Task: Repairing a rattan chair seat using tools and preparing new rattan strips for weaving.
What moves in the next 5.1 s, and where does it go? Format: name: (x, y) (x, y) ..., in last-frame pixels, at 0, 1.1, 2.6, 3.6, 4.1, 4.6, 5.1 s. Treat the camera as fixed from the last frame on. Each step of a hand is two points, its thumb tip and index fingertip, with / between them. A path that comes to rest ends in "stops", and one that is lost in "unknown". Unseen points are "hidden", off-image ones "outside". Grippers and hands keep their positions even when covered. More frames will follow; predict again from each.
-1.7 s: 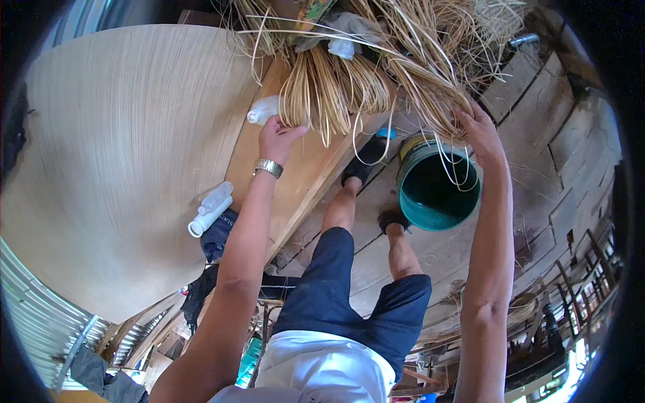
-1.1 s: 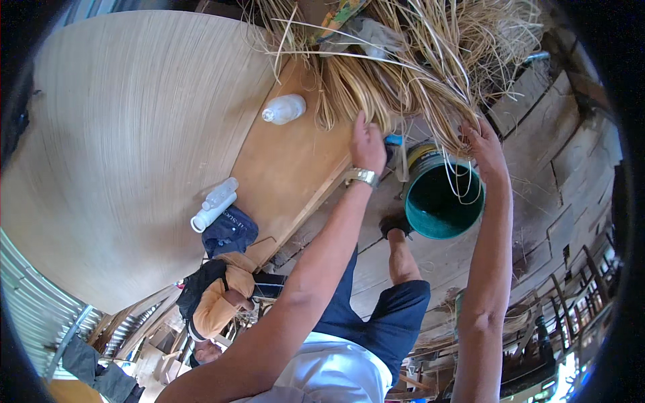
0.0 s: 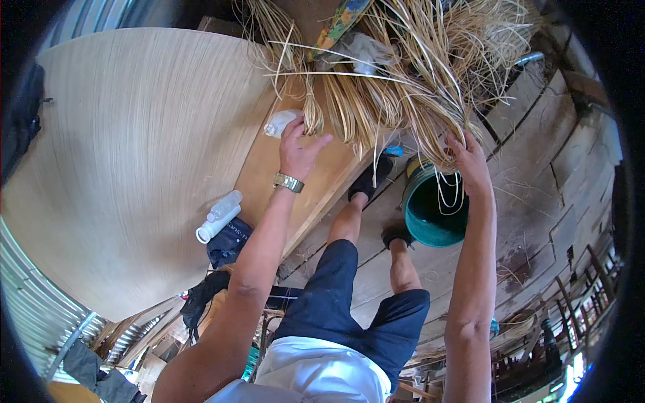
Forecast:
long folded bundle of rattan strips: (428, 116) (417, 127) (343, 130) (350, 135) (351, 127) (343, 125) (356, 132)
left hand: (325, 139)/(311, 127) (316, 135)/(311, 124) (326, 145)/(329, 136) (343, 149)/(343, 140) (343, 146)/(342, 136) (333, 161)/(330, 141) (325, 167)/(345, 152)
right hand: (450, 137)/(448, 135) (421, 145)/(443, 138) (383, 212)/(374, 211) (365, 184)/(365, 173) (358, 198)/(376, 178) (444, 140)/(425, 128) (448, 194)/(419, 152)

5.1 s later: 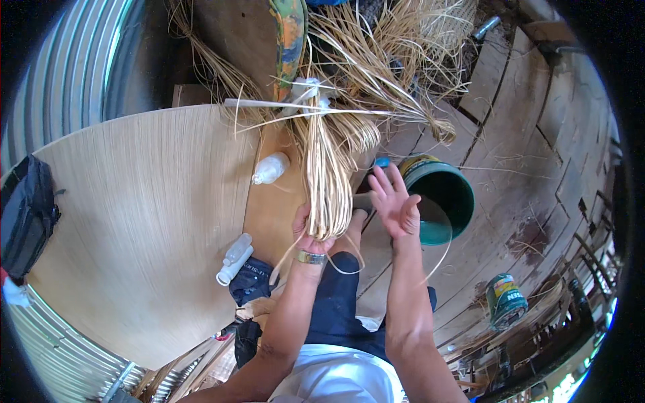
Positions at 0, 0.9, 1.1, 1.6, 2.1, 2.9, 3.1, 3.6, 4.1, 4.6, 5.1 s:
long folded bundle of rattan strips: (324, 166) (377, 184) (359, 185) (386, 176) (367, 197) (348, 226) (394, 307) (425, 346) (469, 363) (459, 383) outside
white plastic bag: (307, 96) (307, 96) (322, 135) (224, 127) (244, 65) (253, 113) stops
left hand: (304, 205)/(319, 186) (302, 204)/(296, 195) (317, 140)/(340, 149) (220, 116)/(218, 115) (344, 71)/(308, 86) (337, 46)/(353, 3) (335, 46)/(355, 3) (374, 199)/(384, 154) (413, 391)/(443, 367) (443, 388)/(451, 378) outside/(470, 399)
right hand: (420, 199)/(389, 165) (363, 185)/(360, 176) (354, 200)/(347, 192) (398, 240)/(400, 221) (369, 253)/(375, 231) (408, 381)/(413, 371) (412, 397)/(416, 390) (402, 386)/(408, 386) (445, 377)/(439, 373) (448, 390)/(460, 383) outside

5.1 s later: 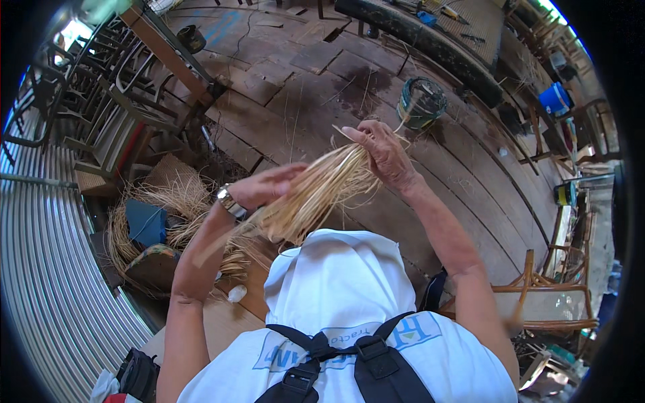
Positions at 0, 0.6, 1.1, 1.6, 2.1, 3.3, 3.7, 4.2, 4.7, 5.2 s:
long folded bundle of rattan strips: (328, 181) (398, 148) (386, 149) (364, 187) (343, 174) (360, 200) (284, 231) (330, 247) (300, 230) (316, 235)
left hand: (286, 185)/(308, 170) (342, 210)/(341, 188) (338, 282)/(344, 269) (345, 314)/(374, 290) (368, 290)/(336, 226) (367, 259)/(414, 215) (252, 184)/(250, 176) (354, 269)/(331, 272) (312, 255)/(314, 263) (275, 222)/(278, 232)
right hand: (363, 148)/(352, 135) (377, 152)/(369, 131) (369, 165)/(357, 157) (381, 141)/(370, 130) (383, 157)/(363, 152) (346, 147)/(330, 143) (358, 257)/(348, 250) (346, 241)/(341, 232) (339, 217)/(318, 184) (323, 200)/(324, 223)

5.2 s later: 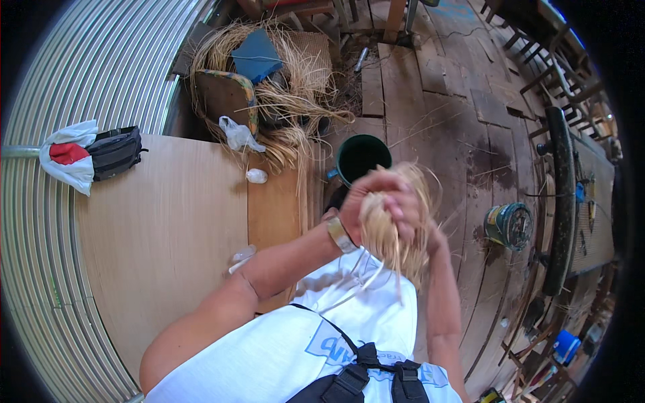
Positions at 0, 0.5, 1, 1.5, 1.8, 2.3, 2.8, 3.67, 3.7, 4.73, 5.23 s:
long folded bundle of rattan strips: (391, 217) (369, 205) (366, 205) (380, 225) (342, 205) (350, 173) (357, 167) (369, 168) (370, 169) (368, 180) (367, 170)
left hand: (397, 179)/(395, 188) (392, 228)/(378, 210) (364, 231)/(358, 230) (386, 216)/(393, 220) (336, 179)/(342, 178) (364, 198)/(371, 195) (376, 184)/(373, 182) (332, 222)/(315, 215) (332, 222)/(314, 214) (329, 218)/(313, 211) (326, 221)/(310, 216)
right hand: (414, 201)/(392, 213) (385, 252)/(386, 241) (397, 232)/(403, 207) (404, 174)/(368, 194) (372, 196)/(350, 208) (355, 163)/(336, 173) (380, 182)/(372, 188) (371, 175)/(375, 170) (369, 174)/(373, 171) (361, 172)/(366, 171) (368, 178)/(383, 183)

